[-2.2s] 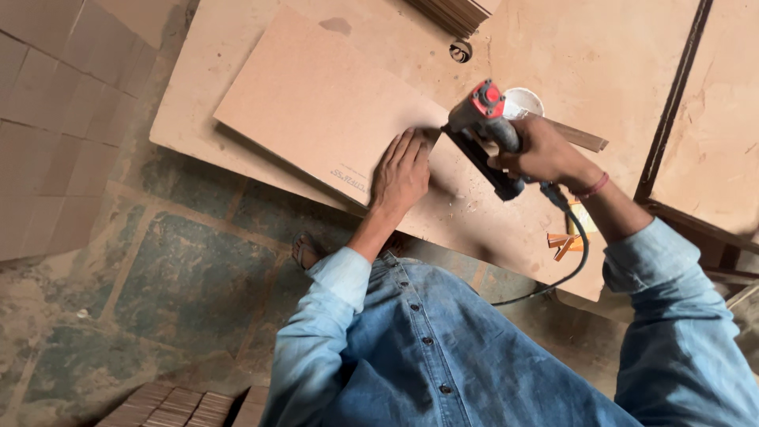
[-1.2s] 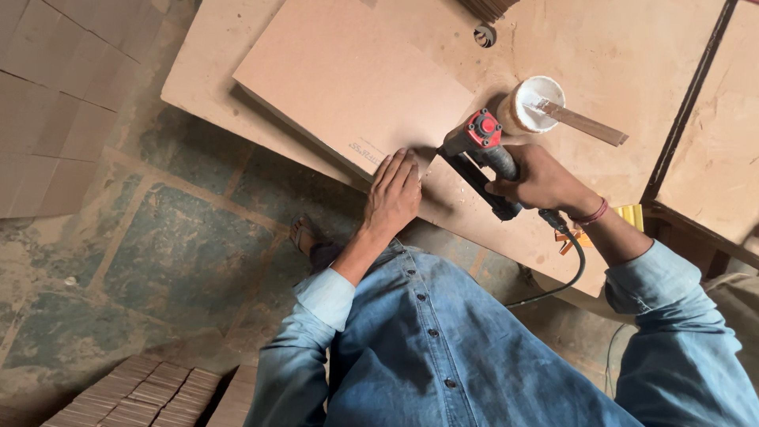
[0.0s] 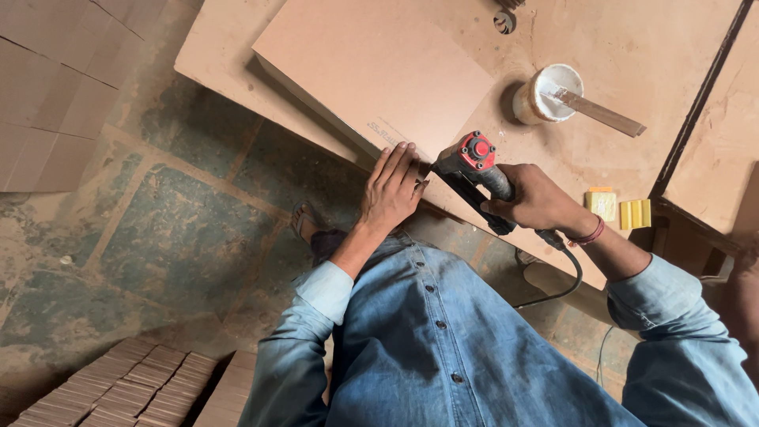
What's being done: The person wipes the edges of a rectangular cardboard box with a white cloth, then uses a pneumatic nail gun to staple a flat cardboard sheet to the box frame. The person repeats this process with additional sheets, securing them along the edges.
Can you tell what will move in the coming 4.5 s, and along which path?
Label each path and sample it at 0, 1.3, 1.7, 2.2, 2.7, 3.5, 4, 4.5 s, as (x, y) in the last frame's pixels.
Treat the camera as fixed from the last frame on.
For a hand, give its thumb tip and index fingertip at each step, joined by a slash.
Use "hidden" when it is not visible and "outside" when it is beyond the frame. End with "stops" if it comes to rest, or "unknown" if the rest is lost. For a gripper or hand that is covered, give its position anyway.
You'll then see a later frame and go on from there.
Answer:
shallow brown cardboard box with printed text: (374, 69) (386, 108) (496, 92) (493, 93) (473, 96) (440, 107) (447, 118) (407, 111)
red and grey pneumatic nail gun: (477, 177) (520, 195) (516, 181) (517, 180) (521, 177) (519, 182) stops
left hand: (425, 180)/(415, 157) (432, 195)/(444, 166) (498, 189)/(515, 178) (496, 187)/(509, 181) (473, 190)/(508, 161) (451, 169)/(467, 152) (449, 170)/(466, 150) (428, 182)/(447, 162)
right hand: (487, 208)/(485, 190) (501, 216)/(518, 213) (500, 209)/(513, 208) (500, 207)/(513, 206) (502, 204)/(511, 204) (501, 205)/(516, 204) (502, 209)/(514, 207) (501, 201)/(514, 212)

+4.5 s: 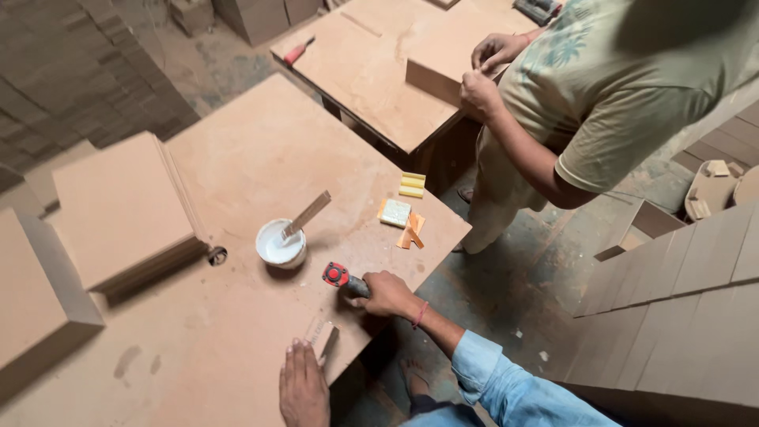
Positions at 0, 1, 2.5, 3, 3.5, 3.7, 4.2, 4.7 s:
shallow brown cardboard box with printed text: (243, 374) (232, 411) (247, 382) (242, 382) (245, 381) (247, 380) (234, 387) (233, 393)
red and grey pneumatic nail gun: (345, 281) (355, 287) (354, 325) (348, 353) (341, 362) (337, 367) (329, 404) (318, 417)
left hand: (319, 363)/(304, 343) (326, 354)/(301, 334) (330, 341)/(314, 321) (311, 391)/(303, 375) (312, 393)/(304, 374) (311, 392)/(305, 374) outside outside
right hand: (355, 303)/(371, 289) (365, 311)/(365, 288) (359, 343)/(372, 338) (358, 370)/(368, 364) (346, 386)/(357, 374) (344, 390)/(357, 380) outside/(356, 414) outside

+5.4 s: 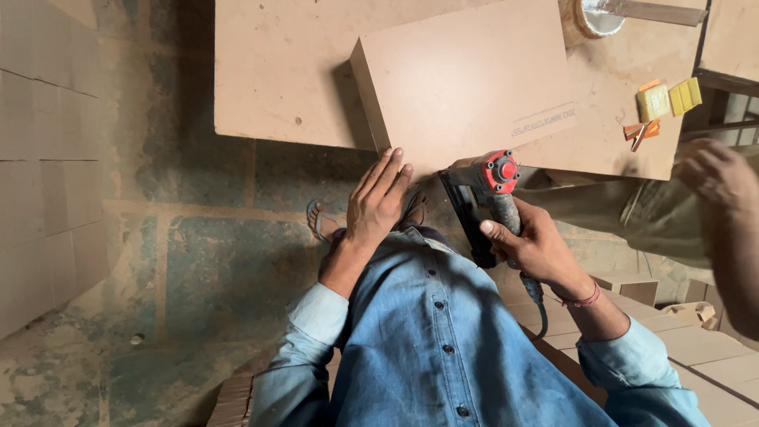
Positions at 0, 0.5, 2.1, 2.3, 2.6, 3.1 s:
shallow brown cardboard box with printed text: (465, 81) (466, 86) hidden (407, 135) (396, 132) outside
red and grey pneumatic nail gun: (484, 199) (510, 203) (587, 122) (602, 105) (603, 85) (593, 83)
right hand: (482, 224)/(484, 218) (508, 226)/(509, 227) (608, 114)/(584, 125) (631, 93)/(607, 102) (631, 71)/(610, 80) (616, 77)/(598, 85)

